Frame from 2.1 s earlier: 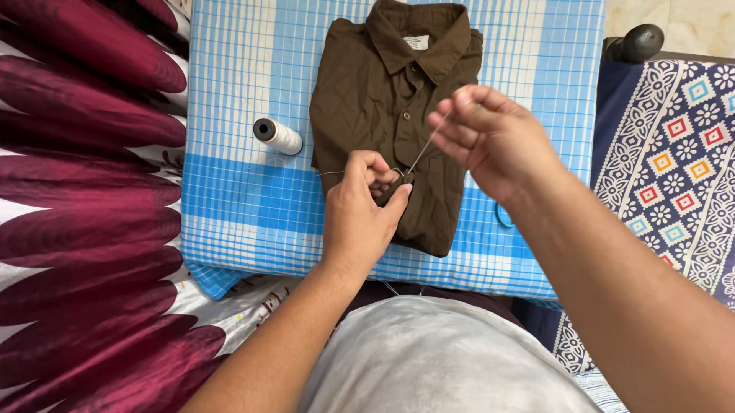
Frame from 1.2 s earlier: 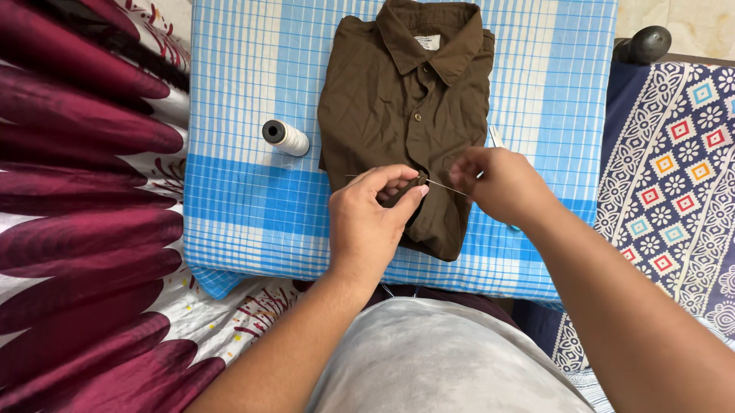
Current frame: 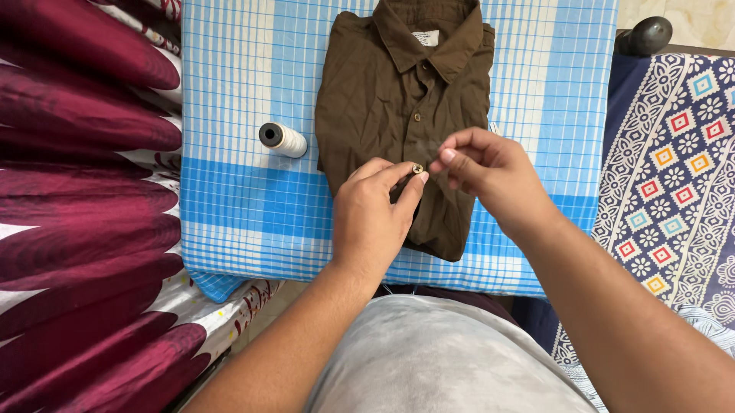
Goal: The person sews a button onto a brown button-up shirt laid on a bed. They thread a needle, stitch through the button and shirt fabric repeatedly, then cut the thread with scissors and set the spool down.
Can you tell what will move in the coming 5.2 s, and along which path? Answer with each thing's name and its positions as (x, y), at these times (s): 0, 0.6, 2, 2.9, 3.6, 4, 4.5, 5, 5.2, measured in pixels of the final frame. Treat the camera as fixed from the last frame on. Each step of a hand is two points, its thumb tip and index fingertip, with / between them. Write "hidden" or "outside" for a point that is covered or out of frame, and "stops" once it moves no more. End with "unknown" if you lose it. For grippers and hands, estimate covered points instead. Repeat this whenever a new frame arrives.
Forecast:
needle with white thread: (439, 157) (433, 183) (453, 151) (419, 175) (420, 175) (418, 192) (416, 177) (413, 179) (416, 162)
left hand: (423, 176)/(414, 168) (418, 175)/(395, 163) (425, 180)/(401, 172) (425, 187)/(403, 168) (421, 186)/(396, 173) (408, 184)/(391, 162) (411, 188)/(415, 184) (419, 191)/(404, 187) (418, 192)/(401, 179)
right hand: (447, 153)/(443, 153) (437, 183)/(432, 181) (467, 145)/(459, 143) (431, 170)/(427, 168) (433, 163)/(431, 163) (424, 196)/(424, 198) (418, 176)/(421, 177) (417, 175)/(417, 177) (418, 152)/(417, 156)

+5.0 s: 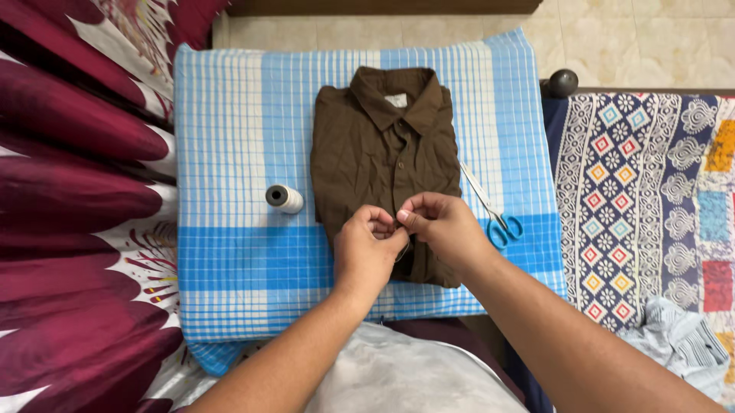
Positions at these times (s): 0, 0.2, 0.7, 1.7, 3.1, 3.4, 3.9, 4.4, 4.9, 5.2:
needle with white thread: (399, 218) (400, 203) (426, 207) (414, 246) (441, 216) (430, 231) (390, 235) (422, 217) (404, 222) (418, 218)
small brown button: hidden hidden hidden hidden (389, 226) (389, 226) hidden hidden hidden (410, 219)
left hand: (407, 228)/(392, 227) (406, 229)/(388, 219) (408, 224)/(396, 222) (398, 198)/(385, 184) (376, 237)/(398, 206) (371, 230)/(387, 215) (367, 213)/(385, 188) (402, 258)/(395, 225) (367, 252)/(378, 244) (410, 247)/(395, 219)
right hand: (402, 214)/(402, 216) (400, 193)/(399, 197) (428, 189)/(423, 194) (423, 248)/(421, 252) (450, 205)/(447, 209) (434, 224)/(430, 227) (404, 254)/(397, 245) (426, 226)/(423, 219) (409, 227)/(411, 231) (420, 215)/(418, 219)

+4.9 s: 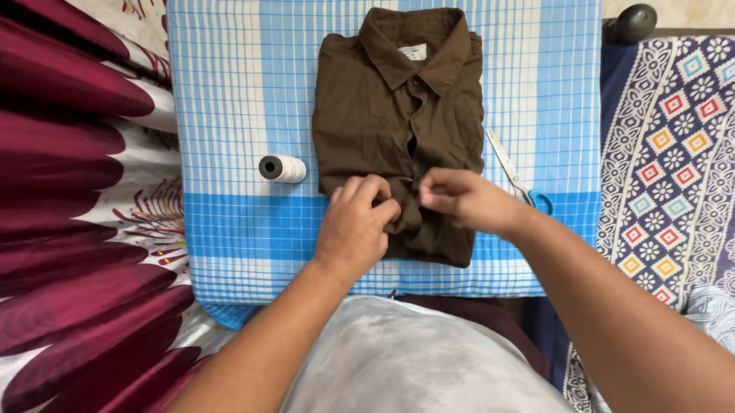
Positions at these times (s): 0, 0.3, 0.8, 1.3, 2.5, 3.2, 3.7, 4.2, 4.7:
needle with white thread: (420, 192) (434, 190) (416, 185) (415, 190) (417, 184) (425, 174) (506, 133) (419, 187) (419, 180)
small brown button: hidden (424, 191) (414, 188) (407, 184) (414, 184) (416, 198) (414, 193) hidden hidden
left hand: (378, 223)/(389, 216) (421, 222)/(407, 191) (413, 193)/(410, 183) (411, 193)/(404, 175) (412, 189)/(411, 183) (423, 204)/(408, 186) (420, 201)/(414, 188) (419, 196)/(420, 187) (424, 198)/(419, 176)
right hand: (426, 197)/(427, 201) (436, 187)/(435, 190) (424, 181)/(417, 182) (420, 191)/(415, 188) (423, 189)/(420, 184) (443, 147)/(441, 147) (527, 115)/(525, 113) (424, 189)/(420, 186) (424, 175)/(422, 173)

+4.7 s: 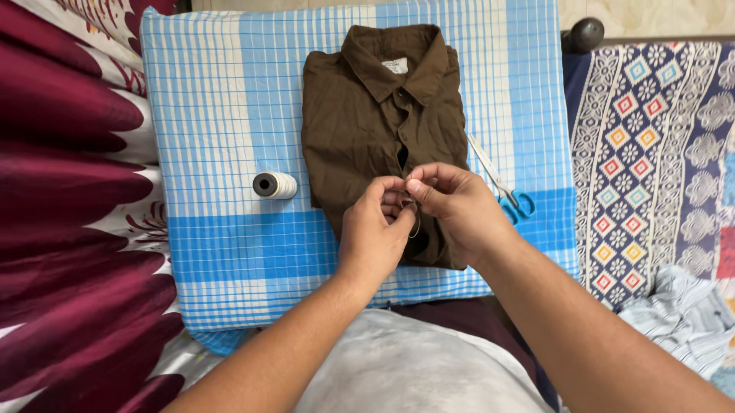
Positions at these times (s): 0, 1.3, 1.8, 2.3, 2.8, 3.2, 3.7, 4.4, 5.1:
needle with white thread: (407, 188) (398, 203) (396, 190) (400, 186) (479, 122) (402, 203) (402, 189) (416, 195) (515, 94)
left hand: (413, 206)/(406, 184) (394, 185)/(382, 184) (396, 201)/(400, 193) (407, 198)/(402, 192) (403, 207)/(400, 203) (400, 202)/(402, 194) (408, 206)/(405, 197) (401, 199)/(388, 195) (399, 215)/(404, 206)
right hand: (411, 183)/(409, 181) (401, 206)/(398, 207) (399, 192)/(395, 191) (404, 185)/(403, 182) (509, 126)/(499, 128) (406, 204)/(402, 205) (406, 182)/(402, 185) (424, 193)/(422, 198) (539, 105)/(538, 86)

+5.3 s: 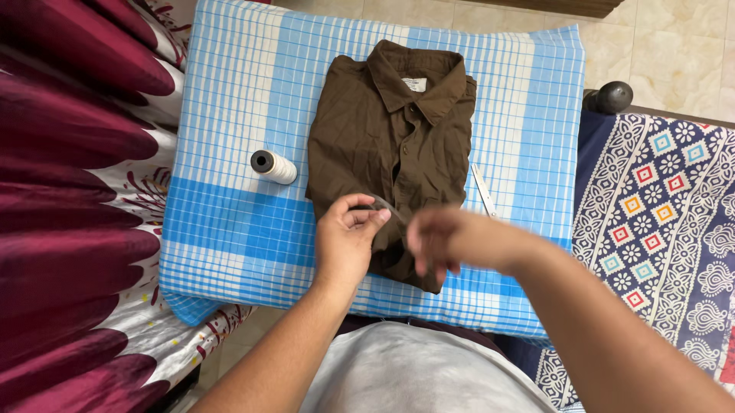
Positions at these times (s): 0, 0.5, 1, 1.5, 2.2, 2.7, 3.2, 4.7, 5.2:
needle with white thread: (409, 229) (403, 213) (415, 221) (403, 226) (406, 222) (410, 219) (465, 177) (421, 175) (398, 217)
left hand: (386, 210)/(376, 201) (400, 228)/(404, 217) (394, 225)/(402, 219) (403, 251)/(401, 242) (405, 257)/(403, 248) (400, 263)/(417, 253) (393, 237)/(387, 218) (404, 232)/(403, 228) (393, 225)/(397, 217)
right hand: (422, 245)/(417, 248) (406, 210)/(402, 208) (423, 211)/(419, 211) (406, 220)/(405, 223) (407, 218)/(406, 222) (409, 219)/(406, 221) (469, 175)/(467, 169) (429, 161)/(430, 162) (403, 229)/(400, 228)

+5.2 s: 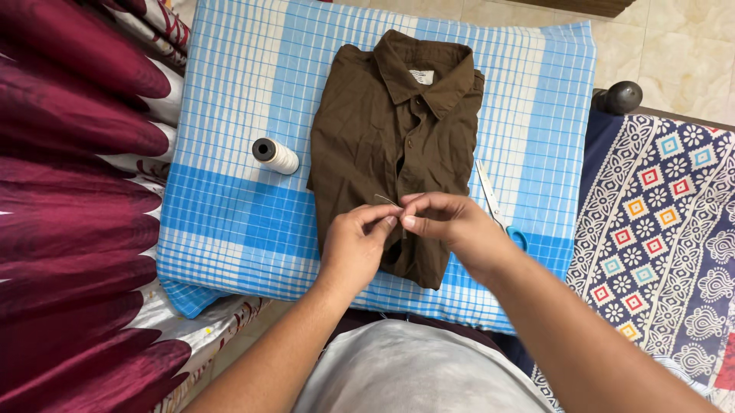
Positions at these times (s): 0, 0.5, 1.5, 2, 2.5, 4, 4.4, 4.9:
needle with white thread: (400, 211) (411, 194) (399, 221) (396, 209) (406, 223) (500, 175) (460, 179) (410, 214)
small brown button: hidden hidden (394, 211) (387, 205) (388, 200) (399, 208) (399, 207) (407, 205)
left hand: (394, 219)/(398, 212) (404, 225)/(402, 224) (396, 229)/(388, 210) (393, 214)/(383, 199) (396, 204)/(388, 191) (400, 216)/(403, 201) (397, 214)/(398, 201) (407, 212)/(404, 198)
right hand: (404, 224)/(401, 223) (429, 170)/(427, 172) (408, 225)/(404, 219) (403, 215)/(401, 197) (413, 217)/(408, 208) (509, 167)/(503, 162) (476, 179)/(470, 181) (414, 222)/(417, 213)

